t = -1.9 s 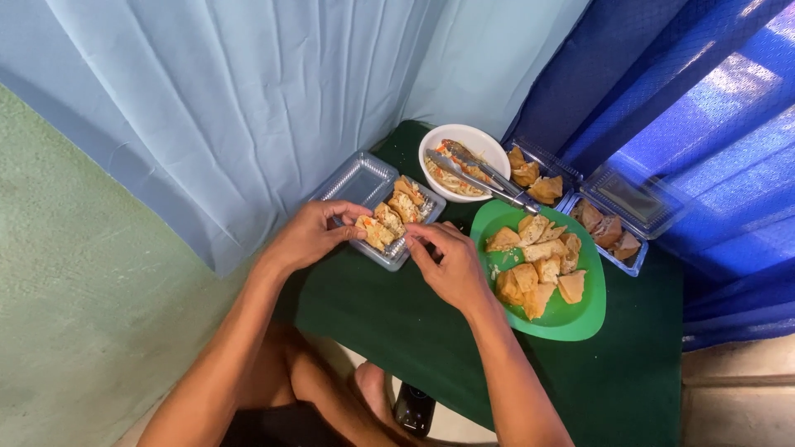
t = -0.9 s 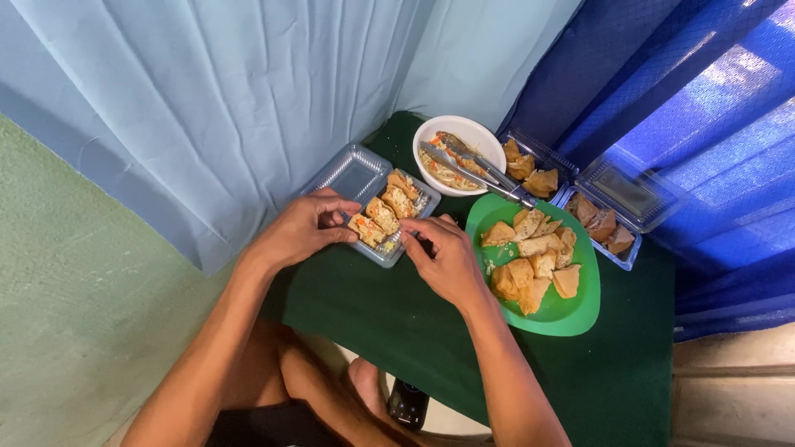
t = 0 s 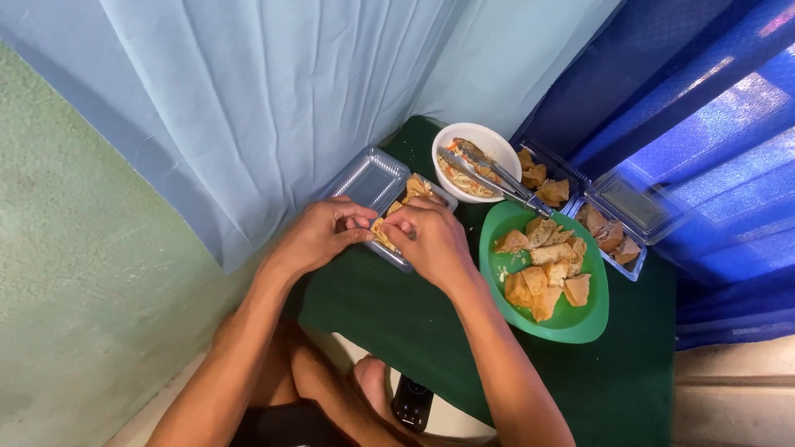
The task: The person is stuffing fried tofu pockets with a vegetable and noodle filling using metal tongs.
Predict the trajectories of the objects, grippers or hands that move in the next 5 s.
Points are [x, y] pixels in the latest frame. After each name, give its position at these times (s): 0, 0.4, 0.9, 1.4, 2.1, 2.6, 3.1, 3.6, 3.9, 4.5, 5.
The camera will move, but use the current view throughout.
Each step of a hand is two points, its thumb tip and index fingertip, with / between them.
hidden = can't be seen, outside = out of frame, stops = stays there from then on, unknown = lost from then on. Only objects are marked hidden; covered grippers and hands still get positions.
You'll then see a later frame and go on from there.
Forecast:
left hand: [371, 241]/[374, 224] [370, 246]/[368, 215] [366, 247]/[365, 207] [395, 243]/[400, 193] [393, 201]/[401, 188] [394, 193]/[405, 186] [531, 259]/[543, 214] [614, 285]/[625, 232] [585, 238]/[586, 187] [528, 268]/[531, 241] [532, 253]/[526, 239]
right hand: [388, 231]/[388, 229] [393, 226]/[392, 224] [409, 245]/[407, 244] [408, 243]/[402, 233] [414, 218]/[410, 213] [423, 219]/[422, 218] [551, 232]/[563, 202] [625, 263]/[621, 217] [566, 256]/[548, 236] [638, 248]/[623, 268] [599, 286]/[598, 265]

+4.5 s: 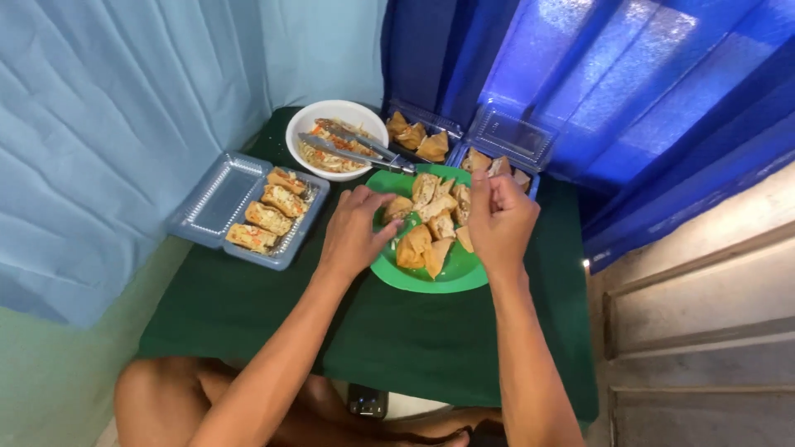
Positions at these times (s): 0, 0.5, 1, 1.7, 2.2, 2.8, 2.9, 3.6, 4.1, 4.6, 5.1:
left hand: [399, 229]/[394, 201] [392, 213]/[385, 201] [433, 225]/[440, 190] [417, 217]/[416, 189] [422, 218]/[428, 189] [420, 211]/[426, 188] [419, 210]/[424, 185] [415, 215]/[424, 185] [418, 213]/[426, 185] [426, 232]/[430, 181] [425, 234]/[431, 177]
right hand: [479, 175]/[474, 199] [462, 225]/[451, 205] [466, 208]/[469, 204] [466, 197]/[464, 189] [443, 203]/[444, 192] [439, 214]/[438, 193] [441, 209]/[440, 195] [432, 204]/[435, 199] [436, 205]/[437, 197] [432, 211]/[438, 198] [445, 210]/[447, 194]

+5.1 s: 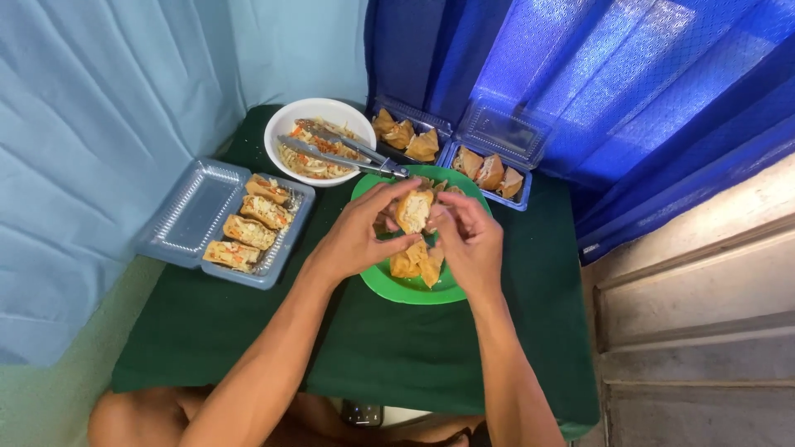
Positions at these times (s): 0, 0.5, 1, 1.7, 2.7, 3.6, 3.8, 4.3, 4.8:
slit fried tofu pocket: [414, 210] [383, 215] [340, 255] [320, 255] [216, 68] [254, 97] [259, 101] [263, 106] [265, 94]
metal tongs: [342, 149] [342, 149] hidden hidden [343, 126] [334, 107] [332, 100] [345, 99] [341, 102]
left hand: [417, 240]/[420, 180] [390, 243]/[381, 182] [319, 235]/[338, 240] [291, 222]/[323, 224] [178, 32]/[214, 64] [239, 74]/[259, 98] [245, 77]/[262, 98] [249, 83]/[266, 104] [256, 91]/[257, 80]
right hand: [437, 213]/[437, 196] [420, 218]/[419, 214] [396, 229]/[396, 228] [378, 232]/[391, 246] [350, 140]/[366, 122] [320, 82]/[343, 71] [315, 89]/[329, 69] [338, 79]/[349, 70] [333, 88]/[342, 73]

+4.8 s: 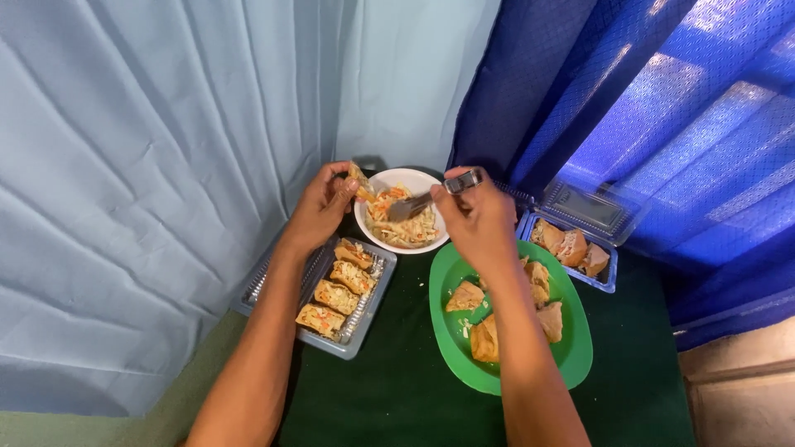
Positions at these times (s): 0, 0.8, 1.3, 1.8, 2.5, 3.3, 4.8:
metal tongs: [434, 196] [464, 201] [462, 182] [434, 199] [436, 191] [448, 185] [447, 181]
left hand: [354, 181]/[353, 168] [360, 187]/[353, 175] [363, 190]/[355, 184] stops
right hand: [435, 193]/[445, 178] [479, 187]/[490, 188] [474, 174]/[489, 169] [446, 187]/[451, 185] [439, 187]/[451, 170] [454, 179]/[469, 164] [449, 182]/[467, 159]

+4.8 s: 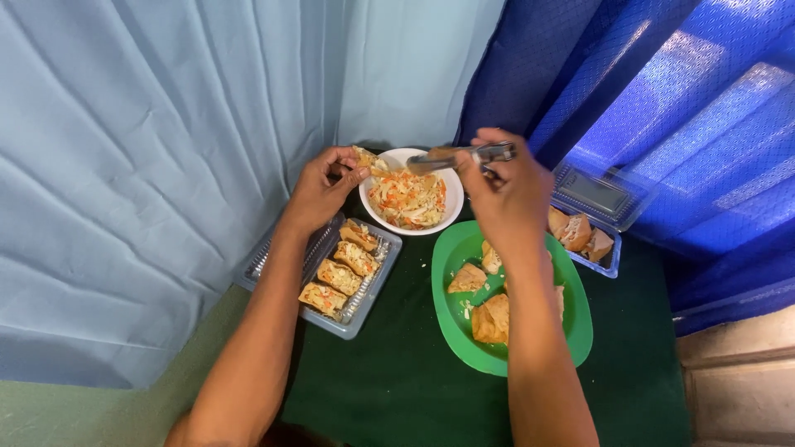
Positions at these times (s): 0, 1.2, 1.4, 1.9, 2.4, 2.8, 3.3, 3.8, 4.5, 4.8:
metal tongs: [460, 158] [460, 163] [476, 158] [468, 168] [472, 165] [464, 170] [461, 165] [500, 151] [490, 157] [471, 164]
right hand: [462, 159]/[481, 135] [464, 173]/[472, 158] [479, 172]/[488, 158] [471, 166]/[480, 151] [471, 162]/[483, 148] [465, 165]/[479, 150] [462, 162]/[473, 148] [521, 143]/[529, 130] [503, 150]/[515, 138] [474, 159]/[490, 147]

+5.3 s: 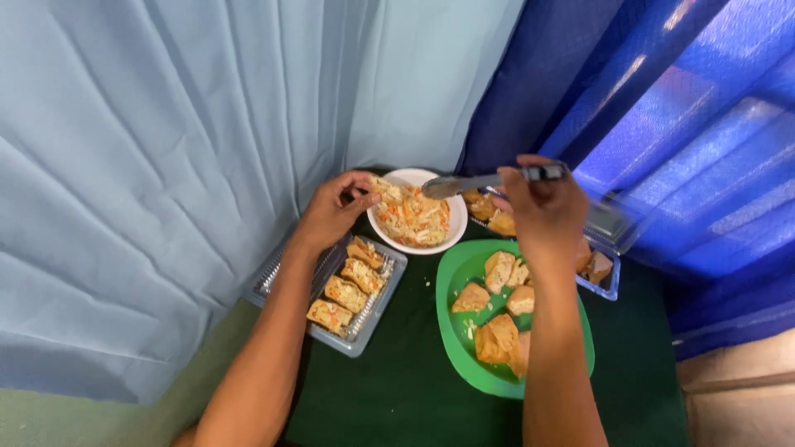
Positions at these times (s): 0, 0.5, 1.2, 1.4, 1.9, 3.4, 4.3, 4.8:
metal tongs: [492, 180] [463, 180] [473, 183] [470, 183] [470, 177] [457, 192] [501, 184] [481, 188]
right hand: [507, 174]/[517, 162] [480, 175]/[492, 163] [482, 179]/[494, 161] [479, 180]/[491, 162] [478, 176]/[492, 158] [467, 188]/[476, 173] [516, 176]/[529, 164] [490, 183]/[503, 170]

